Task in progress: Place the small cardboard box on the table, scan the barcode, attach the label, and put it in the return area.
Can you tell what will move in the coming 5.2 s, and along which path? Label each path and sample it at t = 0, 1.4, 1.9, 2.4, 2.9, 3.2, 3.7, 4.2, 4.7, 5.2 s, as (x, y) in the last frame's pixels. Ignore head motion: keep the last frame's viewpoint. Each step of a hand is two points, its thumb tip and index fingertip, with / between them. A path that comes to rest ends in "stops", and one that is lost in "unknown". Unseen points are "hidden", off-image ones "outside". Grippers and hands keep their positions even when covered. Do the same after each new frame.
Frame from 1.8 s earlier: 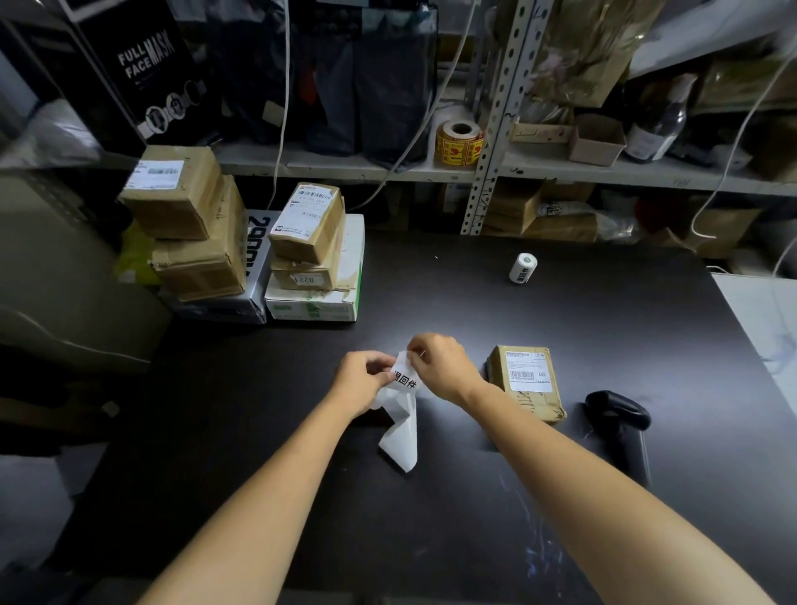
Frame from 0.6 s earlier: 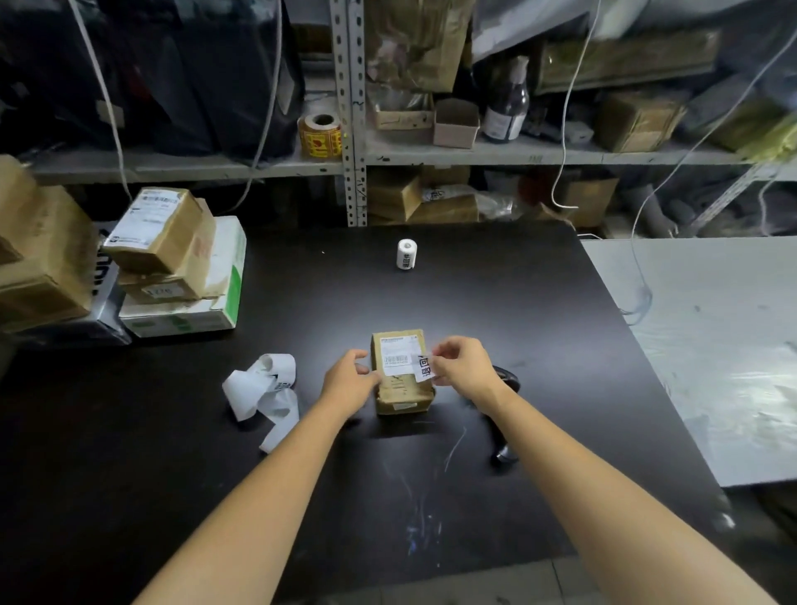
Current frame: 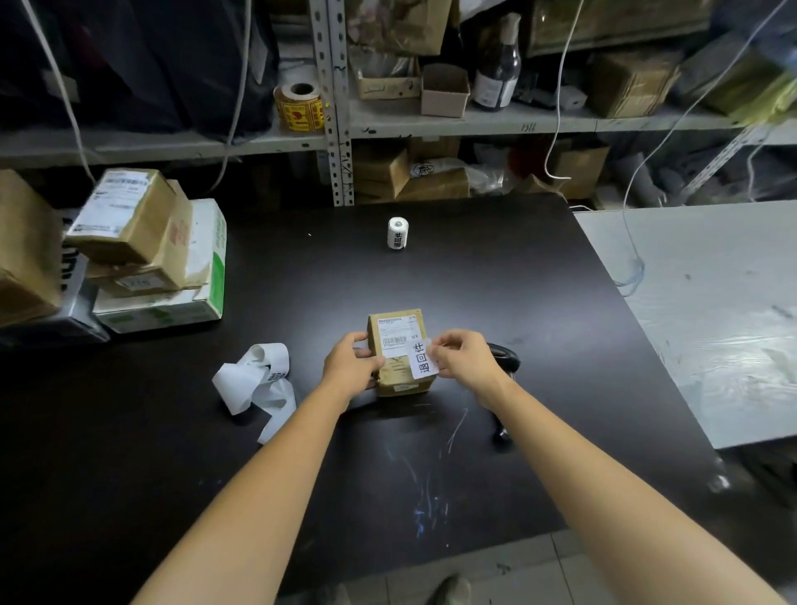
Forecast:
small worn cardboard box: (401, 353) (397, 352) (399, 351) (399, 354) (293, 389) outside hidden hidden hidden outside
white return sticker: (422, 358) (415, 363) (415, 363) (412, 366) (319, 388) outside hidden hidden hidden outside
left hand: (380, 361)/(365, 336) (380, 360)/(367, 335) (379, 360)/(370, 334) (381, 366)/(371, 339) (276, 409)/(227, 372) outside unknown
right hand: (431, 349)/(431, 350) (416, 364)/(436, 364) (427, 354)/(427, 355) (428, 352)/(423, 345) (320, 367)/(304, 336) outside unknown

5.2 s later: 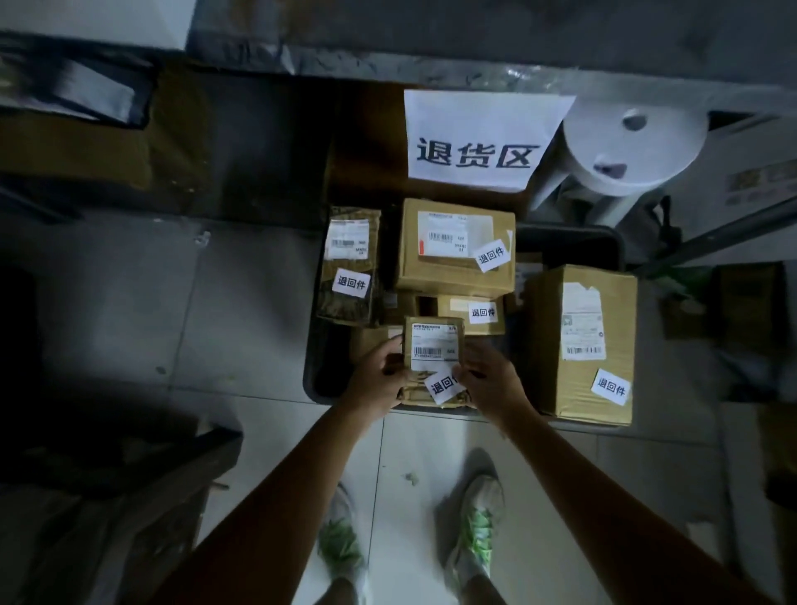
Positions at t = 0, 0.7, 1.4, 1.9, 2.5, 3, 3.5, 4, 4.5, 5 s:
small worn cardboard box: (433, 359) (410, 362) (410, 383) (410, 383) hidden hidden hidden hidden hidden hidden
white return sticker: (443, 385) (418, 386) hidden hidden hidden hidden hidden hidden hidden hidden
left hand: (420, 373)/(416, 341) (394, 373)/(383, 340) (379, 324)/(381, 300) unknown
right hand: (453, 370)/(457, 348) (429, 375)/(434, 353) (515, 343)/(520, 331) unknown

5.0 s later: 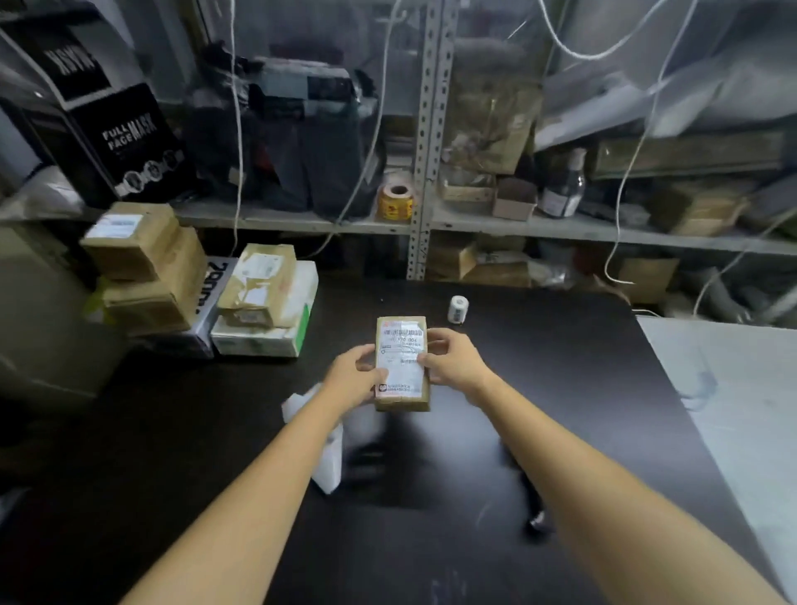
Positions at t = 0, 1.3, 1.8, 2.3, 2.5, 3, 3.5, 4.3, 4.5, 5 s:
flat cardboard box with large shipping label: (402, 362) (453, 451) (453, 451) (462, 449) stops
white label backing strip: (324, 449) (324, 449) (324, 449) (324, 449) (324, 449) (324, 449) (324, 449) (324, 449) (324, 449) (323, 408)
black handheld barcode scanner: (529, 499) (540, 462) (518, 437) (499, 425) (503, 429) (511, 426) (547, 466) (548, 451) stops
left hand: (383, 374)/(376, 347) (436, 461)/(428, 434) (439, 463)/(428, 438) (451, 464)/(438, 434) (450, 466)/(437, 436) (448, 467)/(436, 438) (448, 469)/(437, 433) (305, 456)/(309, 442) (297, 446)/(300, 438) (311, 414)/(310, 393)
right hand: (421, 358)/(422, 336) (541, 470)/(562, 487) (504, 445)/(516, 441) (483, 425)/(487, 433) (487, 427)/(494, 436) (495, 421)/(502, 430) (540, 461)/(545, 467) (420, 410)/(418, 405) (358, 417)/(360, 410) (348, 393)/(347, 394)

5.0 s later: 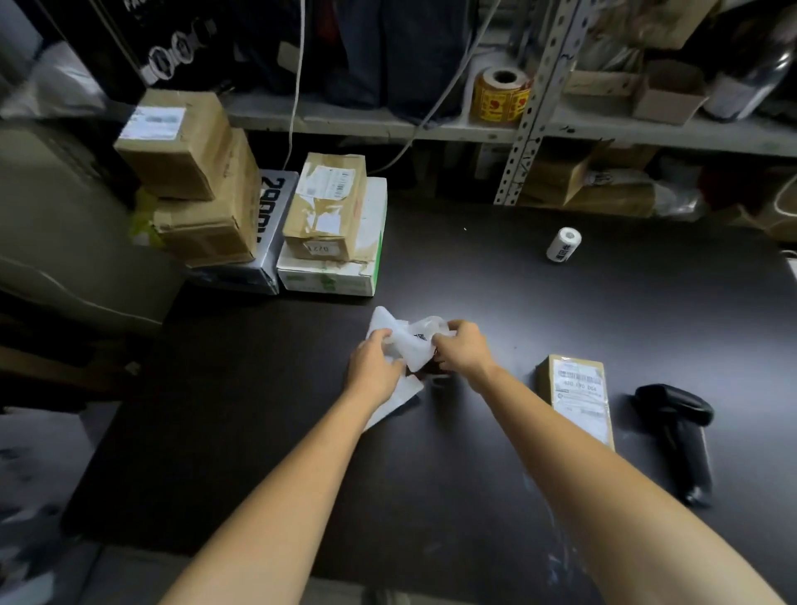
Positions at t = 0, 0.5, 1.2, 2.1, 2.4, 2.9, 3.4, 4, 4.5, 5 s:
flat cardboard box with large shipping label: (578, 400) (578, 400) (578, 400) (578, 400) (578, 400) (578, 400) (583, 409) (584, 409) (586, 380) outside
white label backing strip: (403, 352) (409, 341) (432, 374) (426, 376) (420, 363) (421, 380) stops
white return sticker: hidden (437, 344) (440, 337) (438, 341) (491, 326) (592, 392) (596, 428) (587, 424) (595, 401) outside
left hand: (397, 362)/(392, 337) (420, 359)/(421, 359) (426, 360)/(422, 349) (416, 368)/(412, 355) (414, 363)/(403, 342) (500, 386)/(499, 363) (557, 424)/(551, 387) (557, 424)/(550, 387) (552, 415)/(541, 364) outside
right hand: (440, 340)/(436, 339) (448, 326)/(446, 334) (447, 337)/(448, 329) (448, 331)/(443, 335) (514, 312)/(505, 312) (610, 384)/(616, 400) (609, 430)/(615, 431) (606, 423)/(617, 409) (620, 384)/(618, 375) outside

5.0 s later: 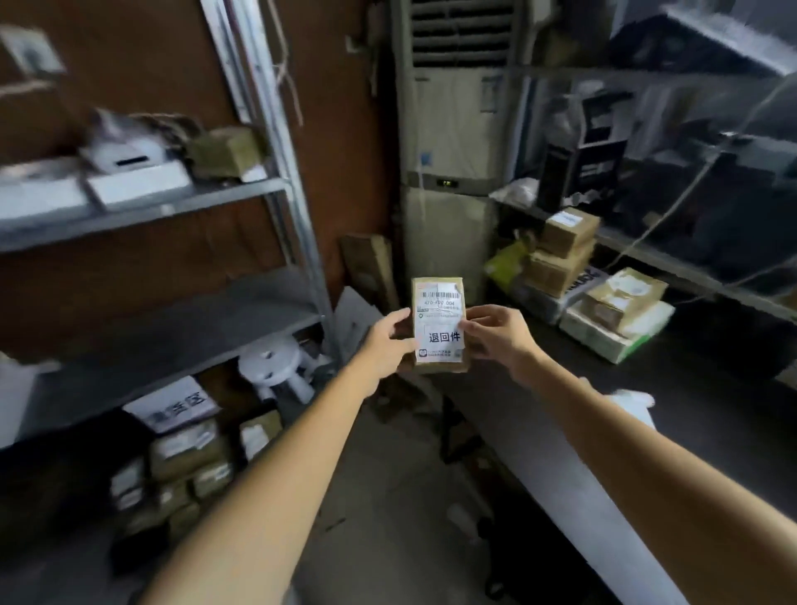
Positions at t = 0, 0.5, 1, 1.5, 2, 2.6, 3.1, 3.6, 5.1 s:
flat cardboard box with large shipping label: (440, 324) (103, 372) (69, 400) (75, 454) (102, 488) (92, 490) (92, 490) hidden hidden
white return sticker: (445, 337) (115, 380) (78, 406) (82, 461) (108, 494) (96, 495) (96, 495) hidden hidden
left hand: (420, 342)/(408, 310) (97, 393)/(90, 365) (61, 421)/(54, 407) (67, 472)/(66, 460) (92, 505)/(91, 496) (55, 480)/(61, 473) (53, 318)/(67, 307) (253, 229)/(266, 216) (524, 219)/(521, 215)
right hand: (460, 326)/(462, 321) (143, 364)/(148, 360) (99, 394)/(98, 391) (95, 447)/(101, 442) (121, 481)/(123, 478) (116, 451)/(130, 446) (120, 303)/(141, 295) (325, 251)/(346, 249) (587, 221)/(593, 229)

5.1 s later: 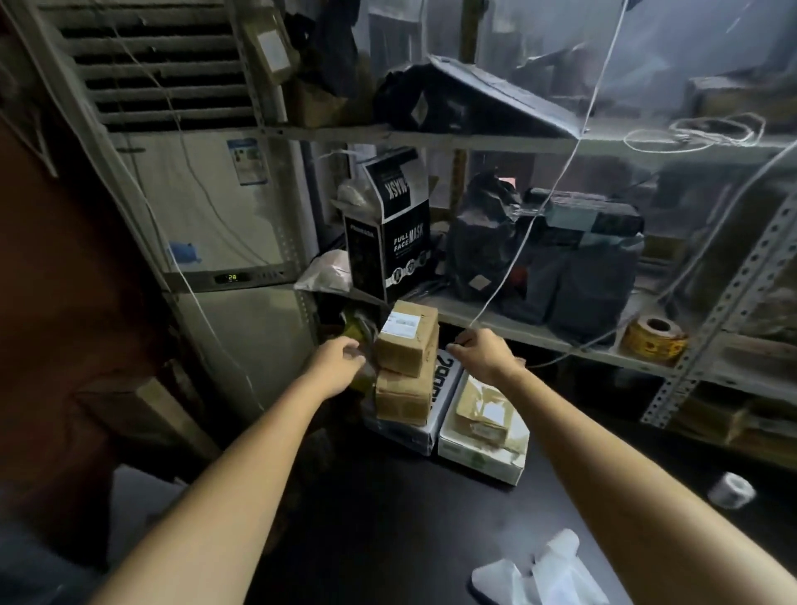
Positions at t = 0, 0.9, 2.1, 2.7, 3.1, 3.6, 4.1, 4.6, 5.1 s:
cube-like cardboard box with small shipping label: (407, 337) (437, 330) outside outside outside outside outside stops
left hand: (363, 358)/(357, 347) (418, 332)/(417, 318) outside outside outside outside outside outside outside
right hand: (447, 345)/(456, 349) (451, 326)/(461, 317) outside outside outside outside outside outside outside

